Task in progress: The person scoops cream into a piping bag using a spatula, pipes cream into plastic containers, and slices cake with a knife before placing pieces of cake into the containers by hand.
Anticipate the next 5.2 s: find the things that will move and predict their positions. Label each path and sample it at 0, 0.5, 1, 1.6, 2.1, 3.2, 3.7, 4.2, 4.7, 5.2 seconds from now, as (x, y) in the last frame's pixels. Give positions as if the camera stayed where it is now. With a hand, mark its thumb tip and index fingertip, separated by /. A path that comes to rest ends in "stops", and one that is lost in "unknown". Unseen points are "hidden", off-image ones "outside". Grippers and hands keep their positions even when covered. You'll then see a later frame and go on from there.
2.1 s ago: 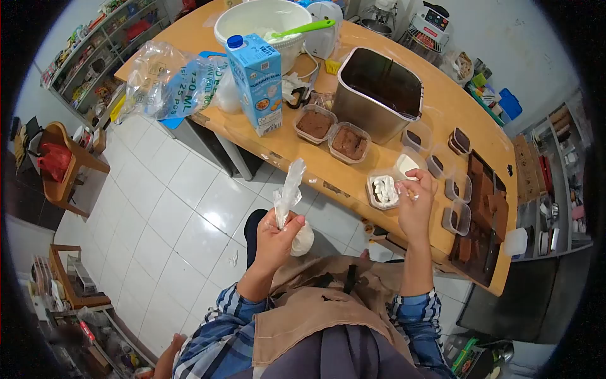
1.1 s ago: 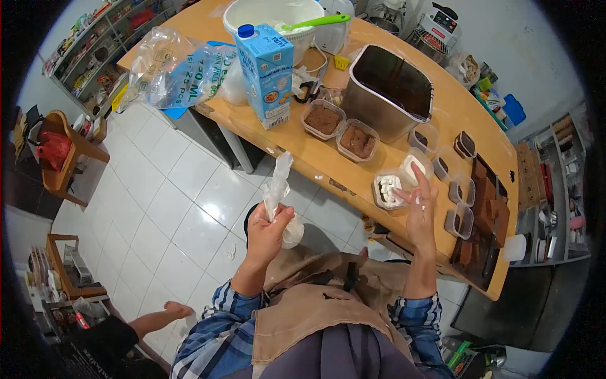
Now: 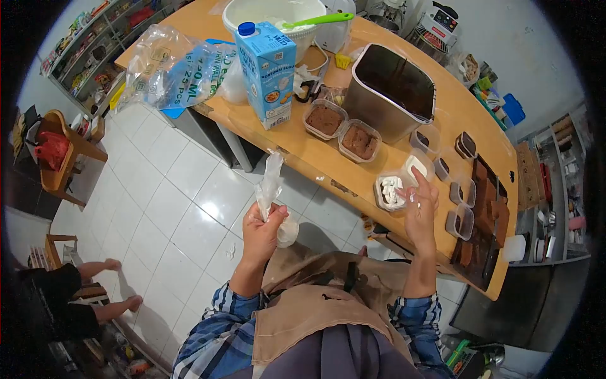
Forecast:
piping bag of white cream: (284, 226) (280, 225) (265, 222) (265, 214) (325, 255) (342, 261) (332, 261) (337, 268) (338, 266) (338, 264)
crumpled white tissue: (302, 79) (302, 79) (304, 74) (307, 72) (342, 204) (366, 223) (351, 237) (356, 237) (368, 258) (352, 238)
left hand: (283, 208)/(280, 210) (278, 206)/(274, 206) (261, 205)/(259, 205) (259, 199)/(258, 198) (326, 213)/(340, 222) (349, 227)/(349, 236) (338, 248)/(354, 234) (349, 246)/(355, 243) (362, 259)/(378, 242) (346, 245)/(360, 231)
right hand: (408, 189)/(405, 182) (423, 173)/(422, 158) (307, 88)/(306, 77) (322, 78)/(324, 78) (348, 225)/(348, 222) (373, 234)/(380, 228) (364, 261)/(369, 249) (375, 240)/(388, 213) (374, 236)/(402, 199) (376, 239)/(423, 198)

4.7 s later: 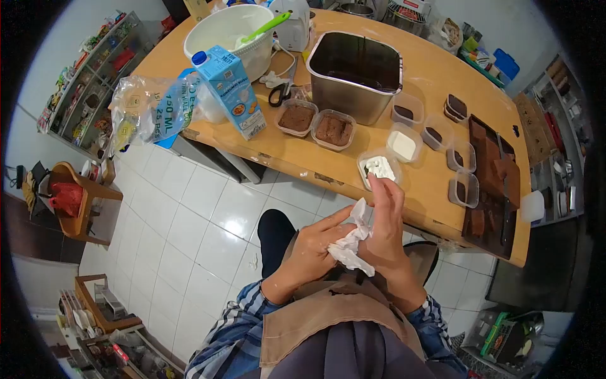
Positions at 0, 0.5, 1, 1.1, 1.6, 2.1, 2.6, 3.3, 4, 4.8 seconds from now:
crumpled white tissue: (351, 243) (336, 226) (352, 246) (347, 250) (346, 249) (349, 247) (326, 213) (347, 228) (342, 223) (348, 229)
left hand: (350, 245)/(361, 225) (335, 234)/(345, 218) (345, 246)/(358, 233) (339, 247)/(353, 236) (338, 248)/(346, 235) (351, 243)/(351, 232) (331, 223)/(332, 216) (339, 232)/(343, 225) (343, 227)/(338, 221) (343, 227)/(344, 229)
right hand: (357, 220)/(372, 176) (358, 223)/(397, 170) (354, 221)/(369, 172) (355, 225)/(372, 172) (354, 228)/(388, 170) (360, 220)/(394, 173) (350, 237)/(360, 195) (355, 246)/(345, 217) (351, 232)/(347, 216) (353, 234)/(351, 210)

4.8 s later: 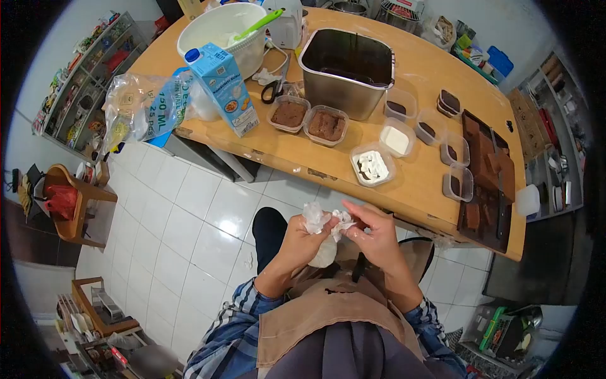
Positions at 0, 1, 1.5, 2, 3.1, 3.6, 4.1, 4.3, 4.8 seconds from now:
piping bag of white cream: (324, 252) (331, 253) hidden hidden (341, 257) (319, 244) (352, 250) (356, 255) (367, 237)
crumpled white tissue: (342, 224) (342, 229) (351, 241) (336, 229) (370, 226) (519, 228) stops
left hand: (337, 222)/(339, 224) (345, 233)/(352, 216) (341, 236)/(354, 217) (331, 229)/(340, 207) (352, 240)/(349, 215) (323, 218)/(317, 206) (365, 228)/(371, 220) (372, 235)/(377, 229) (367, 229)/(372, 227)
right hand: (347, 229)/(345, 204) (353, 220)/(357, 190) (358, 223)/(360, 189) (362, 222)/(372, 188) (384, 235)/(387, 220) (523, 233)/(524, 232) (421, 238)/(438, 205) (350, 240)/(360, 203) (367, 220)/(368, 193)

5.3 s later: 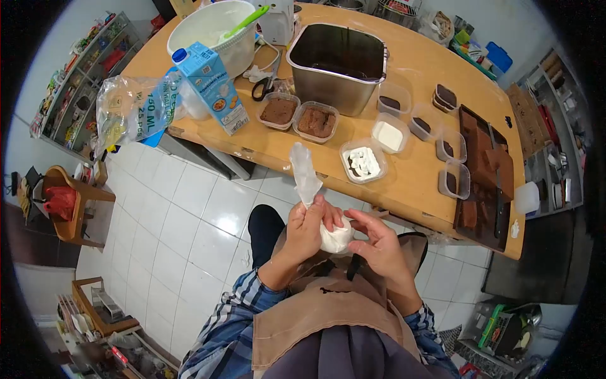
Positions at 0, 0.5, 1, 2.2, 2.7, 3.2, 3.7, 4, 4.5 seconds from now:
piping bag of white cream: (334, 235) (348, 232) (358, 245) (431, 192) (417, 199) (410, 211) (404, 225) (410, 225) (403, 225)
plastic container with cake and piped cream: (363, 162) (363, 162) (363, 162) (362, 163) (365, 186) (369, 204) (367, 202) stops
left hand: (317, 196)/(327, 219) (346, 216)/(354, 218) (368, 237)/(388, 216) (365, 187)/(334, 139) (368, 207)/(345, 153) (372, 223)/(357, 171) (365, 223)/(354, 170) (364, 220)/(350, 171) (365, 224)/(349, 172)
right hand: (347, 247)/(351, 212) (338, 244)/(344, 208) (342, 246)/(344, 221) (485, 180)/(464, 200) (473, 179)/(450, 206) (463, 191)/(439, 218) (449, 204)/(429, 233) (456, 201)/(438, 232) (447, 203)/(431, 230)

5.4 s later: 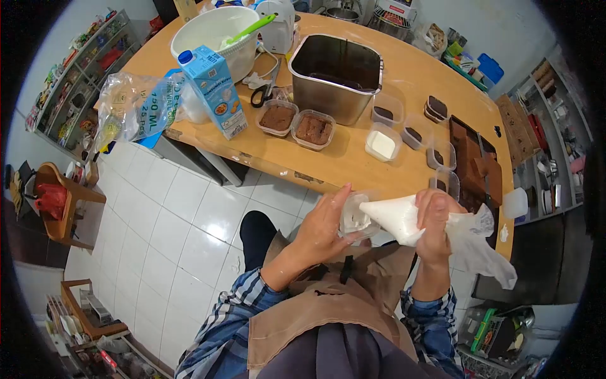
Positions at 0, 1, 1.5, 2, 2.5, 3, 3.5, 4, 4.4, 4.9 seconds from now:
piping bag of white cream: (403, 219) (402, 224) (402, 226) (397, 227) (399, 221) (404, 213) (479, 212) (464, 220) (393, 228) (391, 248)
plastic container with cake and piped cream: (358, 214) (353, 209) (352, 208) (353, 209) (355, 212) (356, 214) (345, 183) (347, 171) stops
left hand: (358, 234)/(348, 185) (354, 228)/(343, 181) (352, 226)/(340, 179) (354, 230)/(342, 182) (359, 233)/(348, 184) (357, 234)/(346, 183) (350, 200)/(327, 158) (356, 186)/(325, 151) (378, 274)/(372, 229) (387, 273)/(385, 237)
right hand: (437, 194)/(425, 222) (433, 195)/(425, 224) (426, 196)/(423, 226) (429, 199)/(423, 229) (422, 192)/(418, 222) (430, 185)/(421, 203) (507, 208)/(495, 227) (494, 215)/(481, 233) (437, 209)/(429, 227) (442, 226)/(427, 241)

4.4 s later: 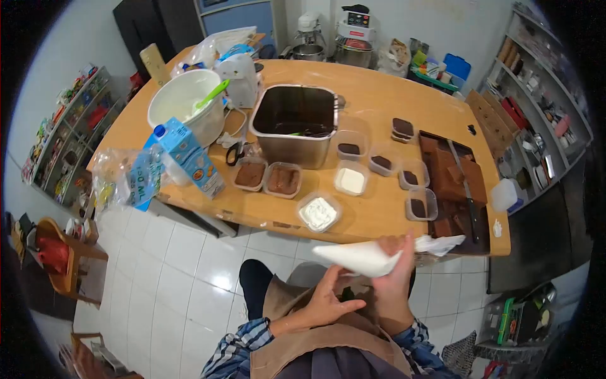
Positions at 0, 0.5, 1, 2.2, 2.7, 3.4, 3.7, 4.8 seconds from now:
piping bag of white cream: (367, 258) (370, 277) (508, 239) (498, 221) stops
left hand: (361, 302)/(348, 262) (370, 299)/(363, 267) (325, 264)/(317, 245) (319, 293)/(317, 287) (320, 294)/(318, 289) (325, 270)/(324, 264) (327, 253)/(327, 244) (322, 242)/(292, 201)
right hand: (410, 231)/(402, 250) (417, 245)/(403, 263) (523, 261)/(518, 246) (495, 287)/(491, 292) (470, 285)/(468, 290) (500, 270)/(504, 271) (483, 220)/(494, 215) (453, 182)/(466, 156)

